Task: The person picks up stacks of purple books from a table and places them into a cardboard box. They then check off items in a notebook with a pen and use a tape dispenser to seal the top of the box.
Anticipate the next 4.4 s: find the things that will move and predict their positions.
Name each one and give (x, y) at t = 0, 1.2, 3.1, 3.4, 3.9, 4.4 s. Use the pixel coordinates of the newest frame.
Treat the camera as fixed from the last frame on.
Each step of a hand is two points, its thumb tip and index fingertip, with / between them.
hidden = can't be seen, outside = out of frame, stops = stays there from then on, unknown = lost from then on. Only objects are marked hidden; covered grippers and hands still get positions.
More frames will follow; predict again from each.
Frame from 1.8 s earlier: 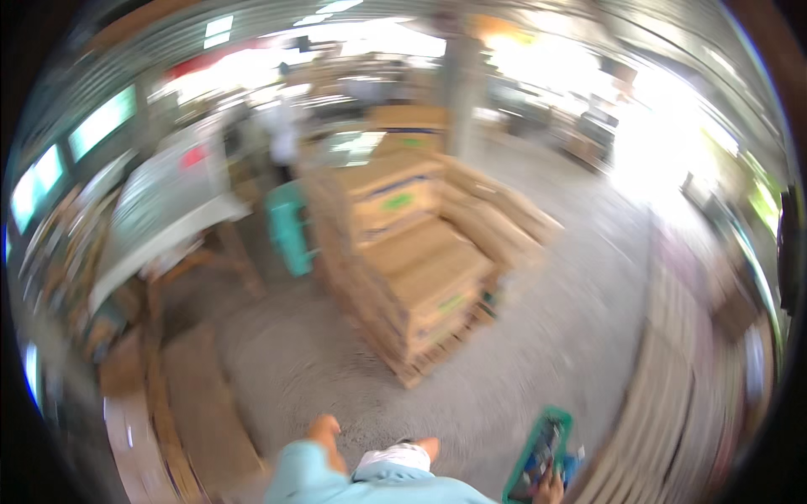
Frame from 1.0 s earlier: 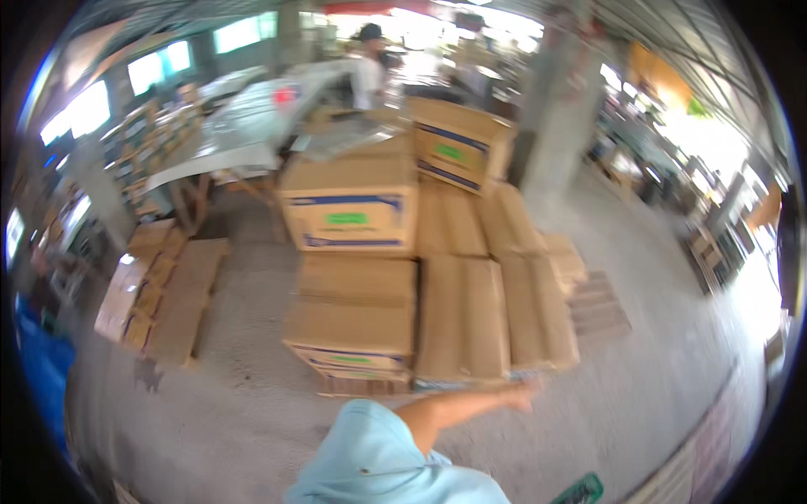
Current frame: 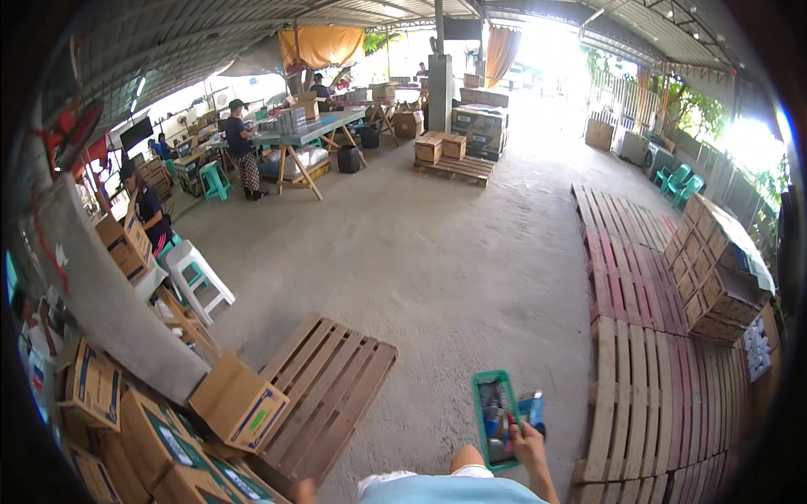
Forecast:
green plastic basket of supplies: (497, 418) (408, 164) (334, 112) (334, 112) (330, 112) (328, 101)
blue tape dispenser: (532, 412) (420, 157) (339, 107) (339, 107) (334, 106) (333, 99)
left hand: (320, 466)/(309, 468) (374, 201)/(370, 205) unknown
right hand: (511, 428)/(509, 429) (416, 168)/(417, 173) (338, 112)/(339, 114) (337, 111)/(339, 112) (333, 111)/(333, 108) (318, 115)/(315, 113)

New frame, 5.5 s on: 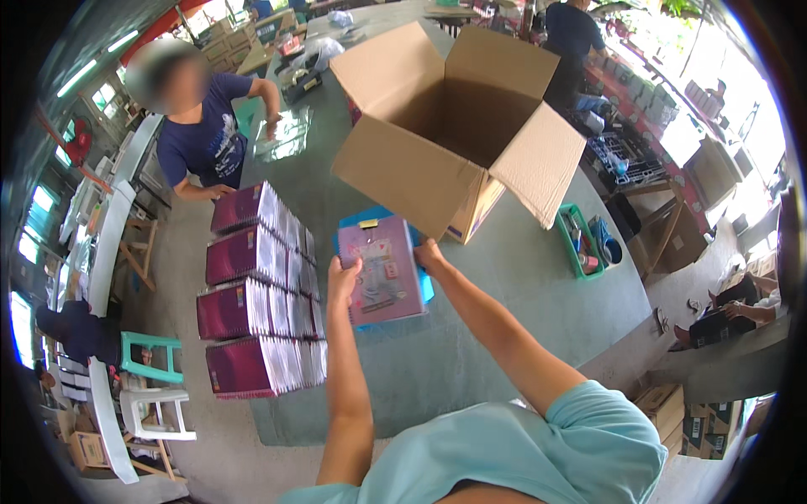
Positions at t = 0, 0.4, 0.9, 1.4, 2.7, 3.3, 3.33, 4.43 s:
pink notebook with clip: (381, 270) (370, 267) (344, 280) stops
blue plastic sheets: (378, 258) (344, 234) (328, 237) stops
open cardboard box: (456, 132) (456, 132) (496, 245) (506, 275) (504, 257) (504, 257) (504, 257) (476, 290)
wrapped pack of purple notebooks: (245, 367) (245, 367) (245, 367) (245, 367) (261, 401) (370, 402) (400, 375) (408, 286)
left hand: (366, 259)/(353, 253) (375, 286)/(347, 254) (438, 292)/(381, 259) (476, 395)/(451, 391) (241, 416)/(242, 390) (339, 449)/(288, 329) (370, 420)/(307, 306) (444, 427)/(425, 402)
right hand: (413, 248)/(417, 240) (453, 177)/(466, 152) (565, 333)/(541, 270) (602, 356)/(608, 290) (265, 416)/(274, 366) (418, 445)/(395, 300) (430, 415)/(413, 276) (404, 272)/(413, 275)

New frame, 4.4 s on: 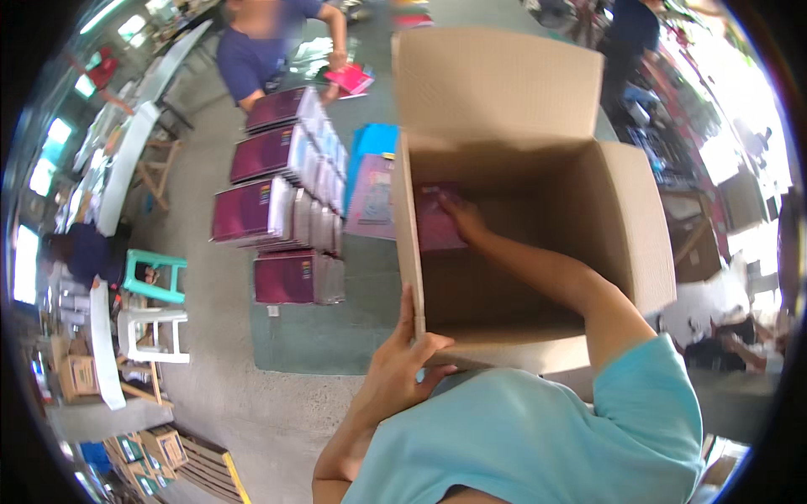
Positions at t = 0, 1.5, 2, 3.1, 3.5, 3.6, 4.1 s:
open cardboard box: (511, 233) (522, 291) (509, 229) (517, 228) stops
wrapped pack of purple notebooks: (250, 212) (478, 256) (505, 206) (490, 213) stops
wrapped pack of purple notebooks: (288, 277) (288, 277) (288, 277) (298, 274) (291, 305) (285, 333) (413, 368)
left hand: (457, 372)/(444, 340) (453, 275)/(353, 130) (473, 368)/(448, 343) (281, 270)/(287, 269) (280, 315)/(274, 299) (267, 353)/(263, 322) (359, 413)/(327, 293)
right hand: (437, 202)/(443, 209) (509, 249)/(458, 179) (508, 190)/(496, 198) (521, 255)/(514, 196) (522, 262)/(505, 196) (525, 268)/(505, 200) (547, 371)/(464, 174)

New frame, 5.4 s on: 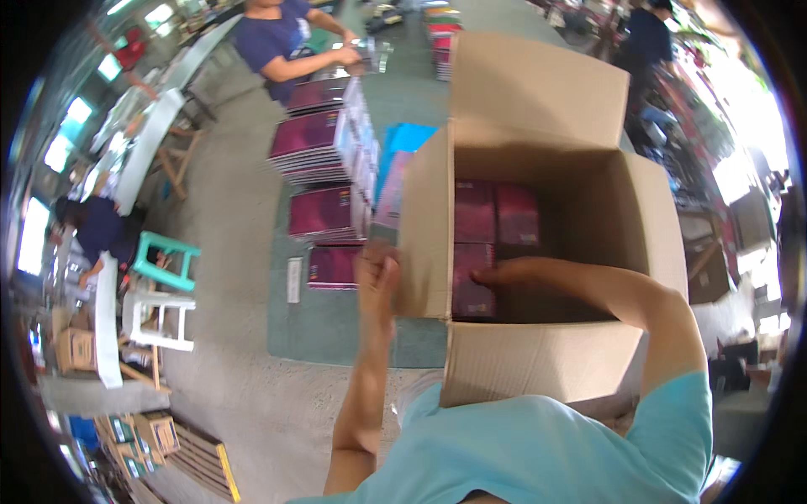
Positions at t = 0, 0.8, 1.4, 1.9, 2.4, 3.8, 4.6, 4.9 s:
wrapped pack of purple notebooks: (327, 212) (336, 213) (273, 311) (570, 261) (557, 261) (524, 282) stops
wrapped pack of purple notebooks: (334, 266) (334, 266) (334, 266) (334, 266) (334, 266) (315, 285) (579, 209) (556, 210)
left hand: (376, 261)/(366, 244) (309, 209)/(300, 221) (248, 329)/(250, 296) (526, 206)/(499, 141) (419, 288)/(355, 207) (295, 300)/(300, 288) (301, 249)/(288, 262) (336, 238)/(317, 264)
right hand: (467, 276)/(466, 279) (528, 293)/(515, 233) (531, 302)/(507, 242) (625, 304)/(562, 162) (571, 238)/(553, 247) (542, 242)/(536, 202) (592, 235)/(599, 189) (560, 243)/(550, 218)

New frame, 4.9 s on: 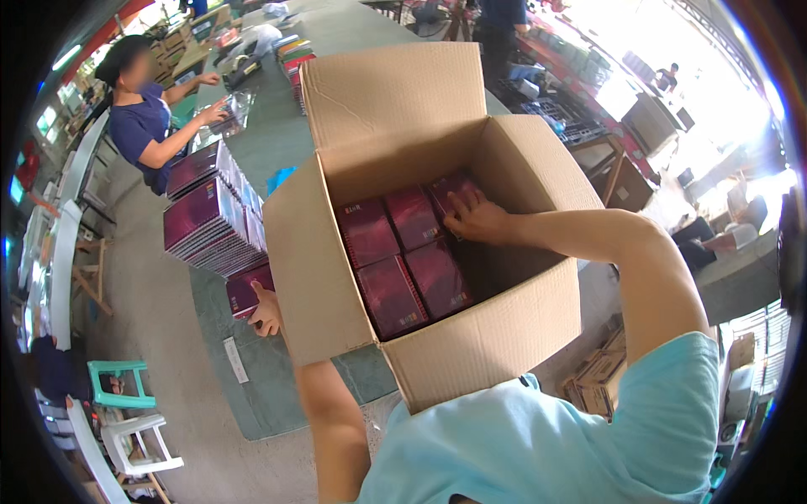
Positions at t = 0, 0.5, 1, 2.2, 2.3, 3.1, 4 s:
wrapped pack of purple notebooks: (250, 291) (246, 366) (240, 390) (463, 196) (463, 195) hidden hidden
wrapped pack of purple notebooks: (200, 217) (200, 217) (200, 217) (200, 217) (200, 217) (200, 217) (271, 274)
left hand: (259, 295)/(250, 326) (264, 375)/(235, 374) (239, 408)/(242, 355) (460, 344)/(432, 315) (458, 341)/(428, 322) (186, 232)/(194, 258) (284, 267)/(251, 245)
right hand: (469, 227)/(451, 207) (466, 231)/(455, 210) (462, 227)/(467, 208) (476, 226)/(450, 183) (472, 225)/(448, 181) (247, 151)/(269, 162) (429, 273)/(377, 144)

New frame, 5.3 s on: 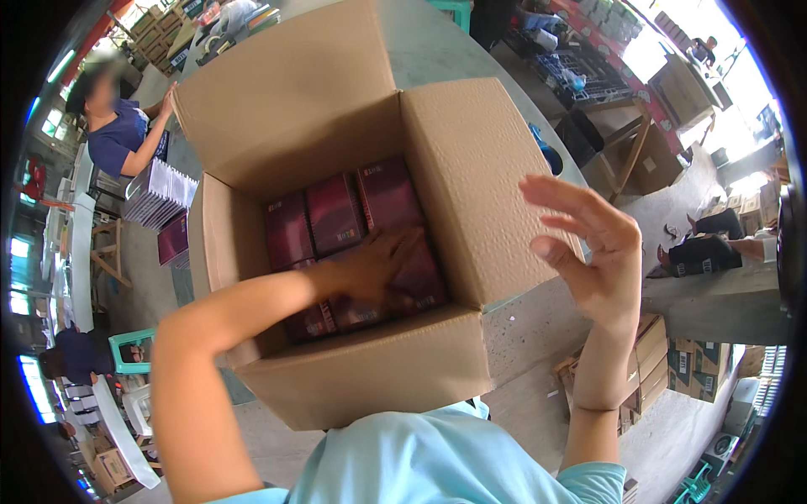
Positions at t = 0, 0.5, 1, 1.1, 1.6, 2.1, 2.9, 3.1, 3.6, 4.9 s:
open cardboard box: (353, 233) (353, 233) (353, 233) (353, 233) (371, 227) (383, 209) (328, 234) stops
wrapped pack of purple notebooks: (175, 238) (175, 238) (175, 238) (175, 238) (175, 238) (175, 238) (180, 265) (172, 311) (134, 382) (269, 219)
left hand: (412, 309)/(428, 242) (417, 302)/(434, 248) (331, 188)/(332, 140) (207, 215)/(190, 158) (262, 330)/(266, 331) (219, 318)/(223, 317) (200, 260)/(212, 252) (173, 291)/(185, 272) (104, 387)/(95, 314) (143, 207)/(156, 217)
right hand: (523, 246)/(532, 180) (448, 224)/(456, 164) (515, 260)/(526, 167) (603, 224)/(601, 164) (534, 243)/(530, 234) (580, 237)/(573, 228) (680, 296)/(675, 264) (686, 326)/(685, 270) (209, 437)/(153, 309) (258, 210)/(283, 191)

